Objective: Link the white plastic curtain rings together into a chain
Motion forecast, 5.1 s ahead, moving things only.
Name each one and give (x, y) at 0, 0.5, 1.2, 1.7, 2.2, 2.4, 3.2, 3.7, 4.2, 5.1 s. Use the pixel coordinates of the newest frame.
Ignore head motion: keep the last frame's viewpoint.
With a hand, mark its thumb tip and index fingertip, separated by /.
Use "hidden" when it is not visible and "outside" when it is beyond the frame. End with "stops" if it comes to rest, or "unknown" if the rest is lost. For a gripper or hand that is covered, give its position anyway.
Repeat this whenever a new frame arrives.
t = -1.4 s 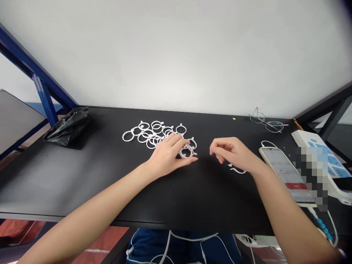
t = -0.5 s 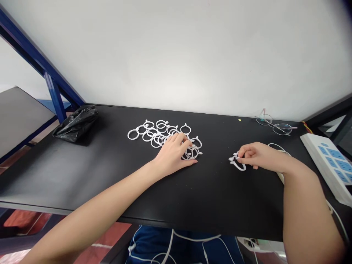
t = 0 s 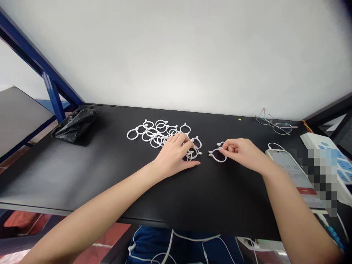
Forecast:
white plastic curtain ring: (225, 147) (220, 137) (199, 153) (197, 152) (197, 150) (195, 149) (193, 150) (192, 150) (191, 150) (195, 156)
left hand: (198, 161)/(193, 149) (201, 161)/(197, 146) (202, 162)/(207, 151) (200, 158)/(207, 151) (202, 159)/(206, 143) (204, 157)/(201, 144) (202, 155)/(198, 144) (201, 155)/(197, 145) (202, 154)/(198, 147) (205, 168)/(199, 151)
right hand: (219, 150)/(226, 155) (217, 141)/(219, 143) (204, 161)/(207, 152) (206, 156)/(208, 154) (208, 156)/(210, 154) (208, 156)/(209, 155) (209, 155)/(203, 156) (206, 157)/(203, 161) (206, 157)/(202, 162) (211, 152)/(204, 144)

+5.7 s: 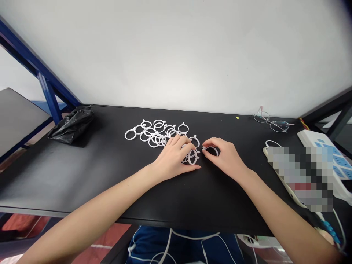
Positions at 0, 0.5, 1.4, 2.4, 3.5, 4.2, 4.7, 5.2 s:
white plastic curtain ring: (192, 156) (190, 156) (192, 167) stops
white plastic curtain ring: (211, 151) (212, 145) (195, 150) (188, 150) (188, 152) (182, 145) (189, 155) (190, 157)
left hand: (198, 166)/(195, 151) (197, 164)/(195, 148) (202, 162)/(198, 144) (195, 153)/(193, 150) (196, 154)/(194, 153) (191, 145)/(189, 150) (196, 154)/(194, 160) (199, 155)/(197, 164)
right hand: (205, 150)/(203, 148) (206, 145)/(206, 144) (205, 152)/(206, 147) (202, 151)/(199, 154) (204, 151)/(201, 157) (204, 149)/(203, 156) (202, 156)/(208, 168) (205, 157)/(204, 167)

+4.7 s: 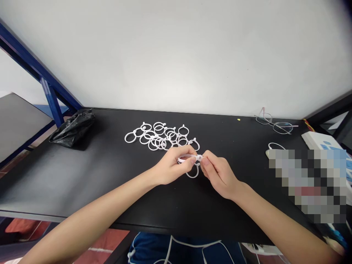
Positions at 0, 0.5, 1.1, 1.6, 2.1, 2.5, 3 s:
white plastic curtain ring: (192, 170) (192, 170) (192, 170) (192, 170) (192, 170) (190, 164) (210, 167)
pile of white curtain rings: (159, 137) (159, 137) (159, 137) (159, 137) (168, 142) (169, 142) (189, 145)
left hand: (196, 158)/(193, 164) (198, 159)/(197, 168) (198, 160)/(197, 168) (198, 170)/(195, 155) (163, 136)/(156, 122) (161, 139)/(159, 120) (189, 156)/(191, 134)
right hand: (202, 160)/(208, 172) (205, 161)/(204, 172) (205, 162)/(202, 171) (214, 146)/(212, 149) (182, 178)/(185, 147) (174, 165)/(177, 130) (195, 158)/(191, 134)

